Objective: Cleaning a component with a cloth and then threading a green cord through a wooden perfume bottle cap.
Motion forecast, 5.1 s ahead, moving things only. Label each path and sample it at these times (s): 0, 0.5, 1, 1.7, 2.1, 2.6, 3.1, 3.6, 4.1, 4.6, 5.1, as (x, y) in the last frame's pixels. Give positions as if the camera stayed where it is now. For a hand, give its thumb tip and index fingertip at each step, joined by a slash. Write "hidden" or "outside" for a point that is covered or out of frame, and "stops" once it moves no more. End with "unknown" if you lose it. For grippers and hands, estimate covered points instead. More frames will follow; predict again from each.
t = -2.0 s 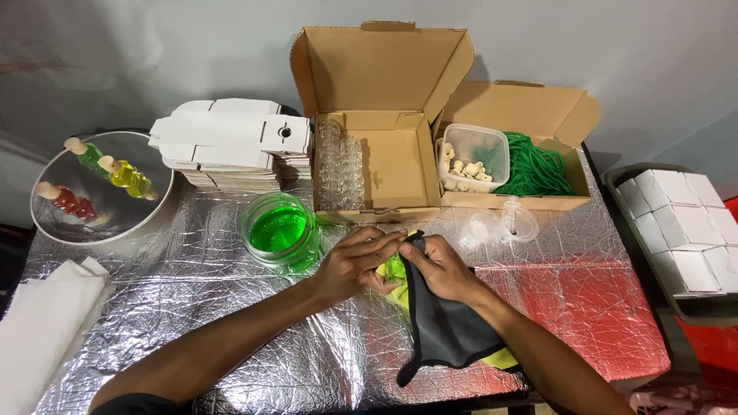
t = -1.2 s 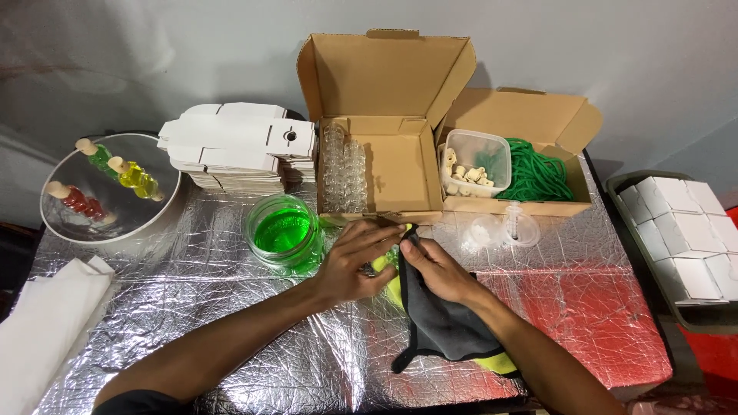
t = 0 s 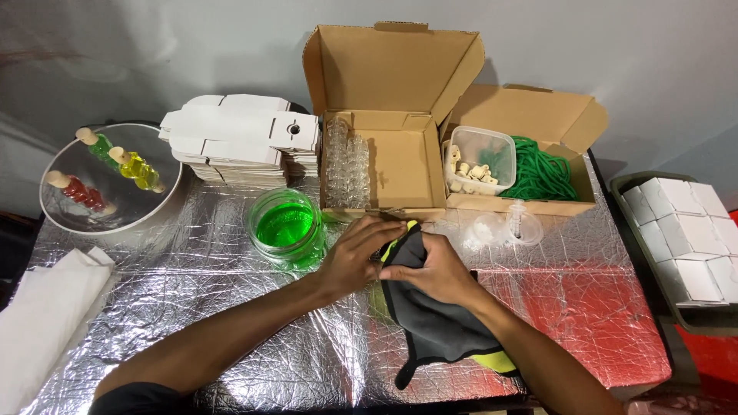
grey and lime-yellow cleaning cloth: (439, 315) (444, 308) (444, 312) (446, 306) (444, 310) (442, 311) (448, 297) (450, 298) (446, 301) (450, 298) (457, 307)
small glass bottle of green perfume: (382, 254) (394, 254) (382, 255) (388, 244) (384, 248) (386, 255) (395, 243) (399, 247) (401, 249) (397, 247) (402, 261)
left hand: (402, 273)/(403, 233) (404, 279)/(403, 233) (402, 281)/(402, 238) (403, 267)/(392, 222) (397, 277)/(391, 238) (399, 277)/(388, 241) (406, 257)/(395, 219) (405, 259)/(400, 226) (409, 273)/(404, 235) (403, 268)/(399, 228) (400, 278)/(406, 246)
right hand: (383, 270)/(390, 260) (404, 236)/(422, 271) (388, 256)/(412, 280) (394, 255)/(409, 265) (383, 262)/(409, 274) (396, 247)/(414, 273) (416, 216)/(420, 246) (432, 228)/(415, 248) (444, 217)/(418, 222) (440, 237)/(420, 231) (415, 250)/(432, 276)

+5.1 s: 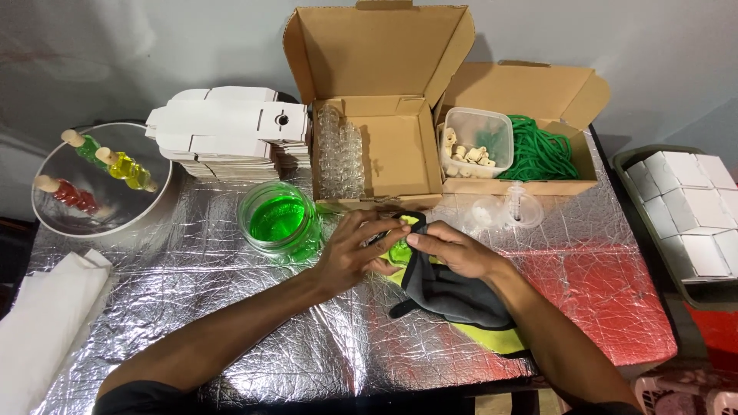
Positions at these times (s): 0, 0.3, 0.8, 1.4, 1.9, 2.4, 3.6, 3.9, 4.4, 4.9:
small glass bottle of green perfume: (398, 250) (398, 251) (394, 236) (388, 223) (389, 235) (395, 238) (394, 248) (395, 247) (393, 251) (391, 254)
left hand: (397, 267)/(401, 235) (398, 268)/(401, 235) (398, 253)/(395, 215) (396, 238)/(387, 200) (399, 258)/(406, 218) (399, 256)/(402, 218) (395, 272)/(401, 225) (401, 275)/(403, 231) (395, 254)/(397, 228) (388, 261)/(402, 232)
right hand: (410, 239)/(429, 264) (411, 237)/(407, 247) (431, 234)/(420, 239) (414, 225)/(398, 215) (400, 246)/(393, 244) (408, 243)/(407, 249) (408, 241)/(413, 254) (408, 238)/(409, 243) (391, 244)/(385, 239) (405, 245)/(418, 259)

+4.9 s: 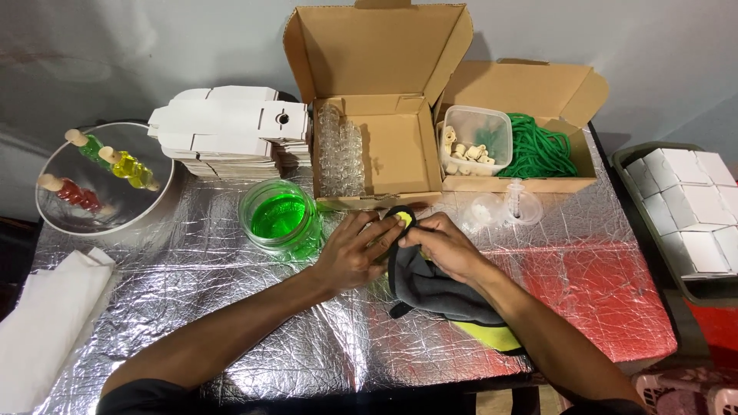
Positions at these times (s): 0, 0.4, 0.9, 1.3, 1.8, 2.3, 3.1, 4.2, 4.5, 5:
small glass bottle of green perfume: (391, 250) (389, 252) (384, 255) (385, 245) (375, 243) (379, 237) (385, 226) (387, 222) (397, 215) (394, 216)
left hand: (387, 257)/(401, 228) (399, 257)/(401, 229) (400, 275)/(398, 237) (403, 259)/(399, 221) (402, 249)/(398, 212) (401, 252)/(396, 214) (398, 255)/(394, 206) (393, 241)/(383, 197) (391, 237)/(387, 204) (376, 218)/(384, 205)
right hand: (405, 241)/(417, 254) (407, 235)/(428, 248) (396, 243)/(398, 246) (398, 228)/(392, 228) (392, 244)/(382, 232) (392, 246)/(389, 250) (392, 244)/(396, 256) (395, 223)/(405, 248) (415, 196)/(410, 225) (407, 215)/(402, 189)

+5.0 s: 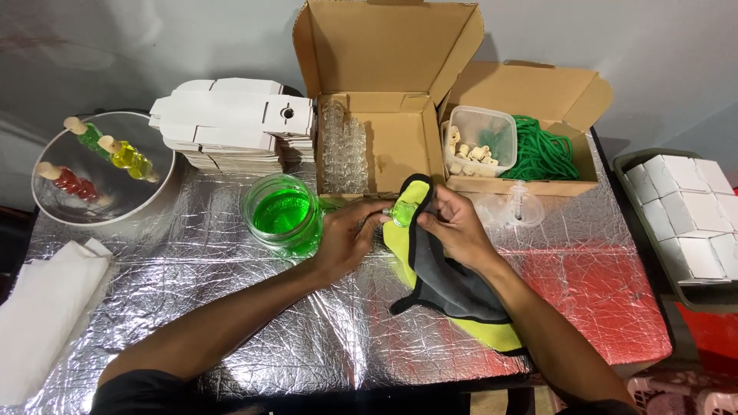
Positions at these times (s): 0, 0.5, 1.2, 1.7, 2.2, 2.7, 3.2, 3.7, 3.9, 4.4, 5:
grey and lime-yellow cleaning cloth: (447, 277) (448, 282) (449, 281) (440, 273) (432, 288) (440, 288) (438, 288) (437, 285) (434, 291) (438, 291) (441, 287)
small glass bottle of green perfume: (400, 214) (401, 225) (398, 221) (396, 219) (394, 222) (393, 225) (391, 227) (393, 224) hidden hidden hidden
left hand: (382, 216)/(391, 204) (379, 224)/(391, 217) (377, 216)/(389, 215) (384, 217)/(382, 231) (384, 236)/(380, 245) (392, 228)/(382, 243) (382, 216)/(376, 239) (373, 210)/(372, 236) (385, 219)/(379, 238) (386, 220)/(381, 240) (389, 225)/(380, 243)
right hand: (414, 213)/(409, 187) (411, 233)/(410, 210) (421, 208)/(420, 217) (420, 196)/(407, 218) (388, 247)/(379, 229) (396, 232)/(417, 250) (405, 215)/(414, 238) (409, 224)/(407, 228) (389, 237)/(387, 220) (396, 232)/(406, 243) (394, 223)/(413, 252)

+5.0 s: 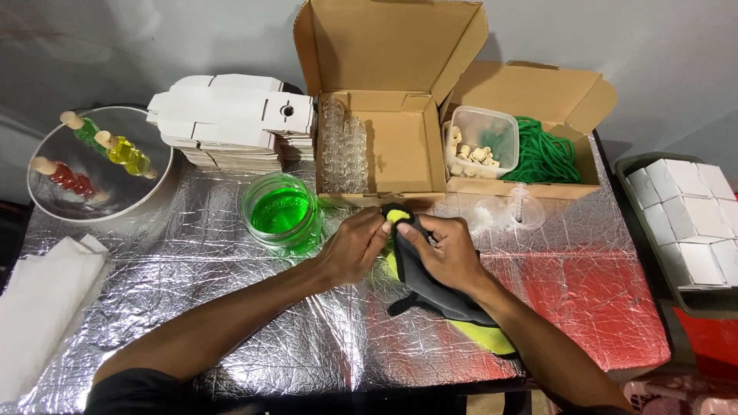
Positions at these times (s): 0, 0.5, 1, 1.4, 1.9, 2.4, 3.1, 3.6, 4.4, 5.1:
grey and lime-yellow cleaning cloth: (439, 292) (439, 292) (440, 292) (445, 283) (445, 275) (439, 295) (445, 286) stops
left hand: (387, 227)/(379, 245) (381, 217)/(373, 239) (381, 213)/(375, 236) (378, 215)/(374, 238) (380, 214)/(373, 239) (388, 226)/(379, 244) (383, 225)/(380, 243) (392, 232)/(385, 243) (396, 241)/(387, 242) (393, 248)/(387, 250)
right hand: (393, 226)/(412, 256) (384, 236)/(405, 259) (386, 243)/(409, 249) (424, 206)/(431, 239) (452, 193)/(445, 230) (380, 252)/(393, 240) (432, 201)/(412, 212) (403, 234)/(406, 237) (402, 236)/(394, 227) (406, 227)/(420, 240)

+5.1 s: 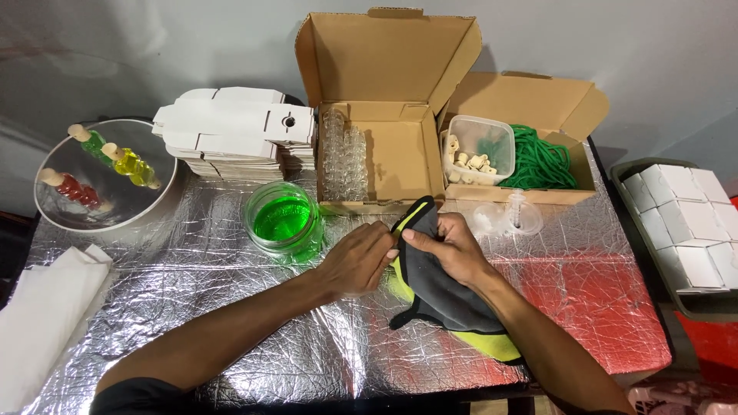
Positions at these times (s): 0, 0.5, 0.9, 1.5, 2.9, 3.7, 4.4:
left hand: (393, 253)/(387, 255) (393, 249)/(394, 247) (386, 242)/(393, 236) (392, 243)/(398, 235) (375, 230)/(383, 229) stops
right hand: (406, 232)/(419, 245) (406, 220)/(412, 237) (403, 230)/(398, 233) (394, 241)/(393, 247) (420, 208)/(428, 226) (432, 207)/(413, 220) (415, 213)/(400, 226)

